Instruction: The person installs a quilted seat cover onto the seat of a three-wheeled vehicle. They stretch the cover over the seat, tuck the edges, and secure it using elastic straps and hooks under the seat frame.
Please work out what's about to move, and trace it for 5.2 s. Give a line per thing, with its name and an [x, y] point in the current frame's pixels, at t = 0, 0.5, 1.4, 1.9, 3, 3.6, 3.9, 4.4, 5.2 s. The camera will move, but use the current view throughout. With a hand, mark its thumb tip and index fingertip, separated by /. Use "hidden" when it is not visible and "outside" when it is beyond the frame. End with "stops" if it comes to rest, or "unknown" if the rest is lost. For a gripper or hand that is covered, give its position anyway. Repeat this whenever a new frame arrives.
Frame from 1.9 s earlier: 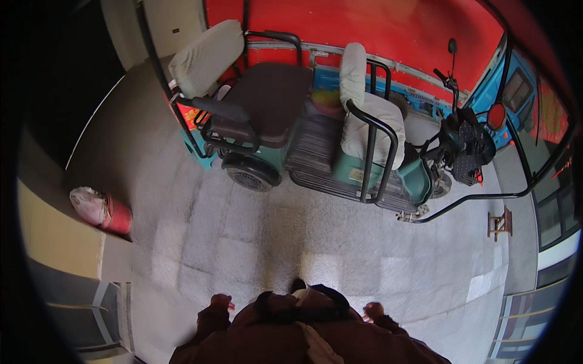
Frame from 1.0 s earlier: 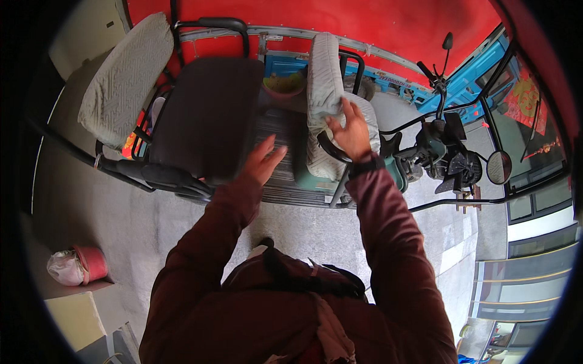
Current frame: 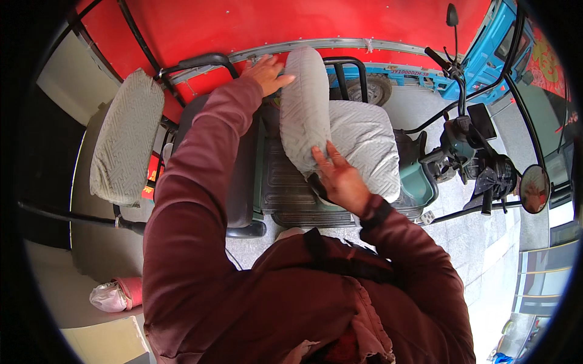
small gray quilted backrest cover: [304, 109] [308, 109] [308, 110] [311, 116] [313, 115] [305, 108] [305, 109] [317, 115] [326, 118]
left hand: [295, 82]/[287, 68] [301, 96]/[315, 79] [307, 96]/[320, 80] [316, 61]/[322, 59] [317, 58]/[322, 56] [316, 82]/[322, 82] [318, 62]/[320, 58] [338, 84]/[338, 72] [327, 63]/[326, 54]
right hand: [324, 177]/[314, 147] [292, 126]/[305, 97] [292, 118]/[300, 93] [312, 158]/[299, 137] [311, 158]/[299, 135] [287, 126]/[295, 99] [305, 151]/[296, 124] [311, 132]/[311, 116] [319, 182]/[307, 172]

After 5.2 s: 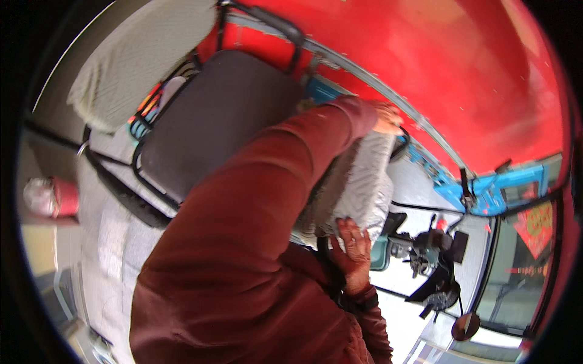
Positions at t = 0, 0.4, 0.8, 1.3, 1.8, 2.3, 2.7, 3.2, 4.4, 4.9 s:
small gray quilted backrest cover: [360, 177] [360, 167] [356, 163] [365, 166] [355, 165] [370, 171] [359, 161] [350, 165] [354, 172] [354, 172]
left hand: [398, 134]/[399, 121] [372, 183]/[385, 178] [380, 115]/[388, 112] [375, 161]/[383, 158] [383, 112]/[386, 109] [373, 159]/[383, 156] [378, 118]/[386, 115] [374, 105]/[376, 95] [150, 285]/[152, 286] [147, 309]/[152, 310]
right hand: [334, 250]/[331, 238] [344, 195]/[360, 173] [332, 218]/[349, 198] [352, 207]/[369, 189] [328, 233]/[343, 213] [345, 199]/[351, 186] [336, 207]/[346, 184] [329, 232]/[333, 216] [254, 242]/[259, 221] [192, 189]/[195, 184]

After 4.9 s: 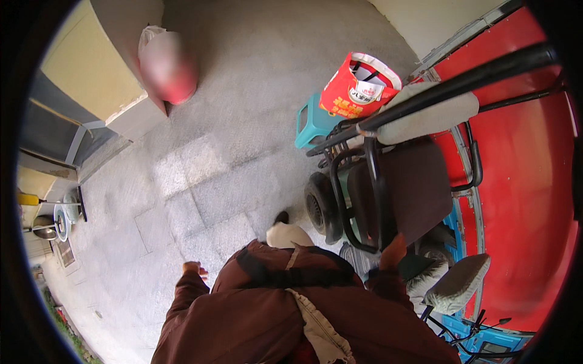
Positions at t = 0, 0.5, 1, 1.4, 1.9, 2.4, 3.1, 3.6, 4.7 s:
long gray quilted backrest cover: [421, 113] [421, 113] [421, 113] [421, 113] [421, 113] [436, 118] [430, 132] [423, 146] [432, 141]
left hand: [197, 260]/[200, 263] [207, 182]/[208, 188] [231, 116]/[228, 119] [265, 59]/[263, 62] [385, 59]/[391, 61] [457, 85]/[465, 91] [463, 116]/[460, 126] [470, 126]/[471, 133] [479, 120]/[475, 119]
right hand: [395, 235]/[395, 233] [398, 248]/[401, 248] [375, 274]/[374, 285] [289, 189]/[283, 198] [348, 107]/[354, 109] [440, 88]/[452, 93] [442, 95]/[455, 107] [405, 121]/[400, 138] [442, 124]/[429, 137]

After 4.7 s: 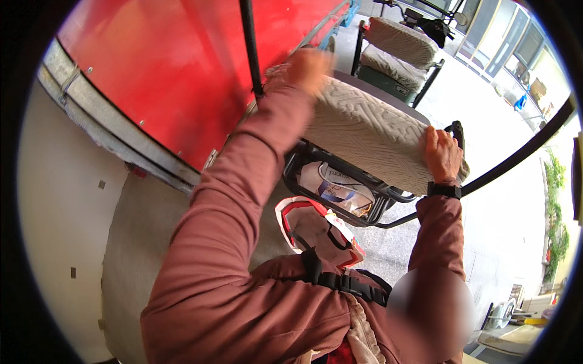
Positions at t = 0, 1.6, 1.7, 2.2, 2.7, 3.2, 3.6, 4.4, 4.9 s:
left hand: [334, 66]/[325, 71] [338, 82]/[330, 76] [349, 87]/[340, 80] [370, 103]/[359, 89] [316, 69]/[310, 67] [312, 70]/[308, 67] [311, 68]/[305, 64] [418, 126]/[406, 114] [335, 74]/[323, 72]
right hand: [430, 130]/[434, 138] [437, 143]/[442, 142] [437, 143]/[442, 142] [446, 149]/[446, 141] [358, 115]/[370, 101] [443, 151]/[451, 146] [465, 158]/[465, 164] [410, 130]/[418, 118] [429, 138]/[439, 127]

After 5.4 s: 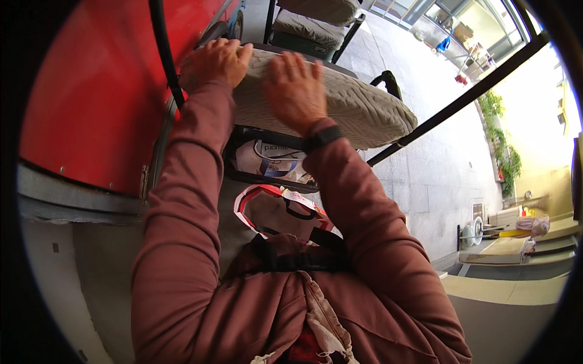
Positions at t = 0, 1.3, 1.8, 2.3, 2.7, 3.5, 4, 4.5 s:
long gray quilted backrest cover: [299, 98] [301, 95] [300, 101] [303, 106] [321, 118] [307, 115] [308, 113] [325, 120]
left hand: [246, 47]/[234, 44] [339, 90]/[334, 72] [270, 56]/[263, 47] [282, 57]/[274, 58] [279, 55]/[270, 56] [263, 59]/[258, 53] [287, 56]/[275, 55] [286, 59]/[273, 60]
right hand: [273, 83]/[284, 61] [362, 91]/[366, 86] [366, 86]/[369, 87] [341, 92]/[343, 83] [419, 130]/[418, 132] [352, 83]/[356, 87] [332, 81]/[337, 82] [396, 119]/[396, 113]

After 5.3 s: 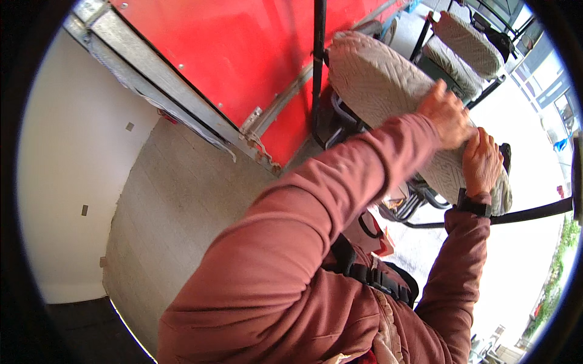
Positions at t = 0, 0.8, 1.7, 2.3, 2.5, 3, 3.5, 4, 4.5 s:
long gray quilted backrest cover: [414, 114] [425, 123] [434, 129] [422, 119] [426, 118] [426, 122] [430, 123] [429, 119] [425, 115]
left hand: [471, 128]/[461, 109] [372, 41]/[369, 42] [456, 113]/[458, 99] [372, 34]/[365, 34] [425, 82]/[419, 77] [420, 78]/[414, 76] [420, 76]/[412, 74] [432, 98]/[426, 86] [425, 81]/[416, 72]
right hand: [473, 133]/[478, 131] [382, 75]/[395, 60] [473, 146]/[484, 142] [479, 152]/[484, 149] [470, 139]/[477, 137] [479, 155]/[484, 155] [474, 137]/[479, 138] [469, 133]/[472, 137] [464, 129]/[470, 132]

